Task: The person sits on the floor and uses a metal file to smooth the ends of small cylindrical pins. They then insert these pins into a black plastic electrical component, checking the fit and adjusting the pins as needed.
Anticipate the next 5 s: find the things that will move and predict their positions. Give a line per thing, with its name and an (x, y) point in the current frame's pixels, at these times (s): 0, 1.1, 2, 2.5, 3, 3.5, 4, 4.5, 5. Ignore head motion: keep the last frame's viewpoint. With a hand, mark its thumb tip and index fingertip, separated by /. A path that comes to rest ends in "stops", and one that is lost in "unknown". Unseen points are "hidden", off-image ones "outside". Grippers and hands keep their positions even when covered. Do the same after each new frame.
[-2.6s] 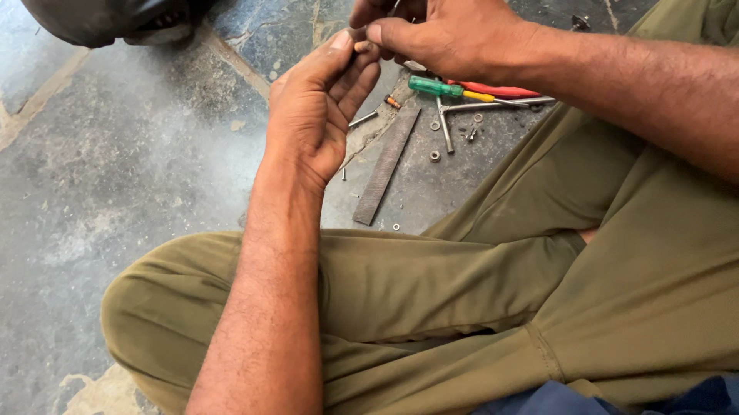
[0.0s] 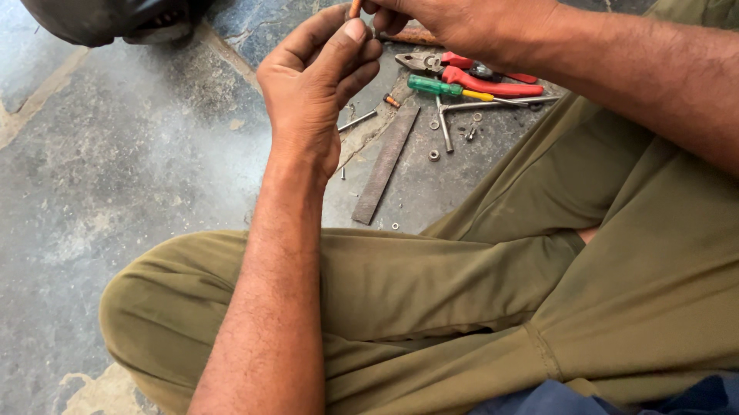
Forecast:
long copper contact pin: (356, 8) hidden hidden (393, 61) (393, 51) (388, 44) (394, 48) (393, 46) (385, 34)
round black plastic electrical cap: hidden hidden (393, 77) (391, 74) (396, 69) (396, 61) (402, 64) (404, 62) (394, 44)
left hand: (353, 27)/(353, 9) (506, 90)/(498, 36) (369, 62)/(386, 72) (360, 63)/(382, 70) (363, 52)/(389, 66) (361, 49)/(390, 61) (367, 46)/(392, 60) (370, 49)/(398, 59) (359, 42)/(397, 52)
right hand: outside/(375, 17) (541, 7)/(542, 18) (418, 43)/(416, 41) (401, 45)/(391, 44) (403, 39)/(403, 36) (404, 32)/(419, 37) (401, 35)/(405, 41) (396, 40)/(389, 35) (398, 71)/(382, 22)

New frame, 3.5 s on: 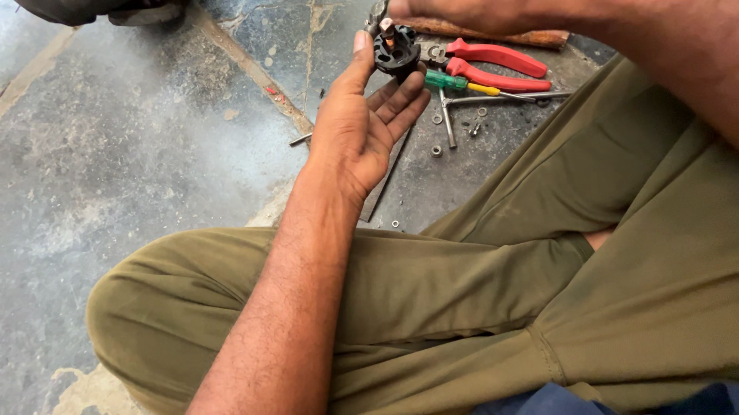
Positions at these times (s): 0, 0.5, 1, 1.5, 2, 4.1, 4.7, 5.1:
long copper contact pin: (388, 33) (394, 37) (392, 35) (384, 23) outside (369, 4) (377, 18) (385, 12)
round black plastic electrical cap: (396, 52) (402, 55) (404, 53) (394, 34) (378, 15) (367, 24) (375, 43) (391, 31)
left hand: (359, 39)/(389, 52) (365, 36)/(392, 51) (368, 39)/(398, 49) (357, 32)/(397, 42) (366, 41)/(391, 38) (351, 40)/(376, 49) (334, 32)/(356, 39) (359, 8)/(388, 32)
right hand: (405, 21)/(420, 26) (401, 24)/(405, 29) (396, 29)/(388, 24) (398, 63)/(381, 10) (383, 40)/(390, 54) (386, 48)/outside (398, 69)/(393, 23) (404, 62)/(420, 39)

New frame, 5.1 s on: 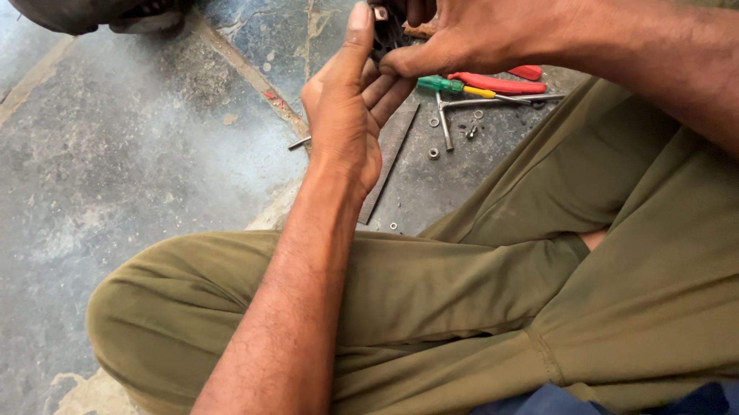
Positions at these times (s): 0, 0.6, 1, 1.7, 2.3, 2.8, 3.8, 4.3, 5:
long copper contact pin: (381, 15) (387, 43) (374, 39) (378, 16) (378, 28) (378, 39) (381, 52) (368, 43) (281, 31)
round black plastic electrical cap: (387, 35) (368, 53) (352, 44) (330, 31) (324, 42) (314, 59) (347, 91) (327, 92) (299, 92)
left hand: (354, 12)/(384, 35) (335, 34)/(367, 45) (314, 26)/(352, 33) (292, 26)/(338, 27) (288, 35)/(323, 35) (356, 43)/(336, 44) (338, 23)/(348, 51) (380, 56)/(374, 50) (292, 39)/(288, 28)
right hand: (400, 65)/(416, 41) (379, 75)/(375, 24) (380, 63)/(376, 30) (393, 10)/(398, 31) (403, 18)/(405, 26) (390, 24)/(380, 24) (386, 27)/(380, 11) (391, 14)/(394, 29) (407, 149)/(411, 133)

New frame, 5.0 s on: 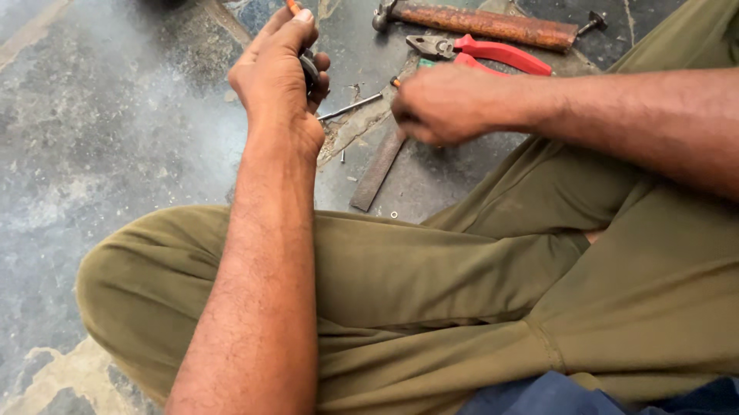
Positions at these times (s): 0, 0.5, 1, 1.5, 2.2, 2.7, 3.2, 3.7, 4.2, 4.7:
long copper contact pin: (293, 7) (291, 12) (309, 10) (311, 7) hidden hidden hidden hidden hidden outside
round black plastic electrical cap: (308, 73) (316, 69) (322, 67) (325, 77) (340, 70) (334, 64) stops
flat metal file: (381, 164) (381, 164) (397, 165) stops
left hand: (305, 15)/(300, 5) (314, 19)/(304, 12) (322, 16)/(313, 9) (327, 24)/(319, 10) (337, 6)/outside outside/(340, 8) outside/(335, 8) outside/(338, 6) outside/(333, 4) outside/(334, 1)
right hand: (412, 138)/(417, 123) (403, 98)/(398, 90) (405, 107)/(396, 92) (394, 79)/(393, 74) (358, 7)/(353, 9) unknown

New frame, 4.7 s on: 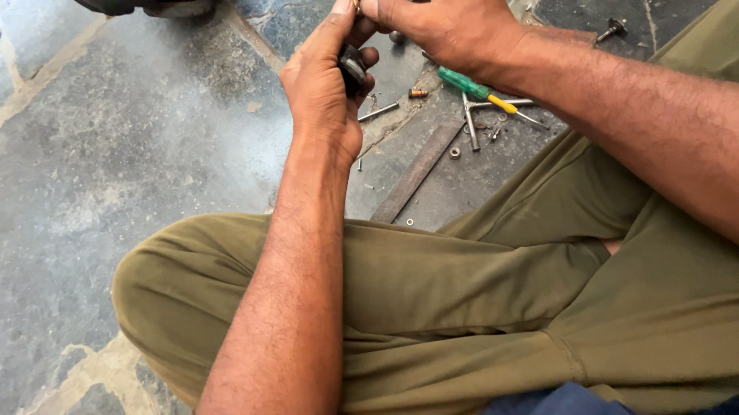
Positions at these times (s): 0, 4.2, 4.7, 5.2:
long copper contact pin: (357, 6) hidden hidden (391, 12)
round black plastic electrical cap: (352, 70) (367, 64) (390, 76) (366, 68)
left hand: (341, 2)/(357, 11) outside (416, 16)/(420, 6) (370, 1)/(383, 4)

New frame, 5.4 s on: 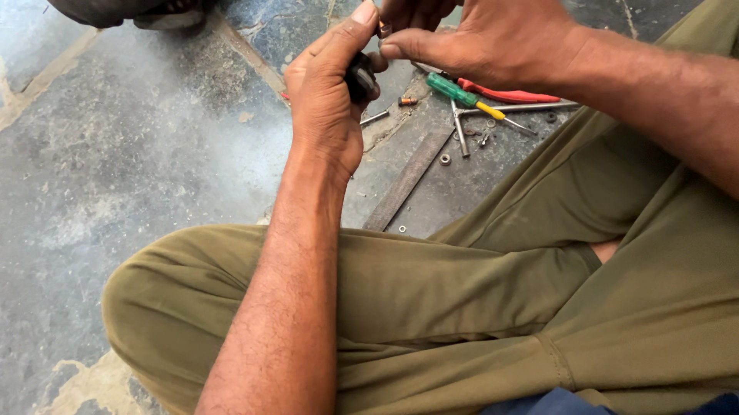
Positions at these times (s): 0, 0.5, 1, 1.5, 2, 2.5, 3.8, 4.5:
long copper contact pin: (383, 27) (380, 37) (376, 47) (372, 56) (372, 53) (380, 48) (385, 47) hidden
round black plastic electrical cap: (361, 78) (360, 83) (375, 92) (376, 81) (372, 79) (373, 72) (383, 63) (383, 66)
left hand: (362, 15)/(377, 21) (340, 20)/(376, 37) (341, 33)/(392, 52) (349, 49)/(380, 52) (347, 45)/(369, 45) (340, 45)/(369, 44) (349, 43)/(378, 43) (350, 45)/(380, 35)
right hand: (389, 46)/(395, 30) (395, 35)/(398, 34) (384, 50)/(388, 51) (395, 43)/(398, 42) (397, 41)/(389, 32) (394, 42)/(393, 32) (405, 35)/(389, 28) (388, 76)/(388, 53)

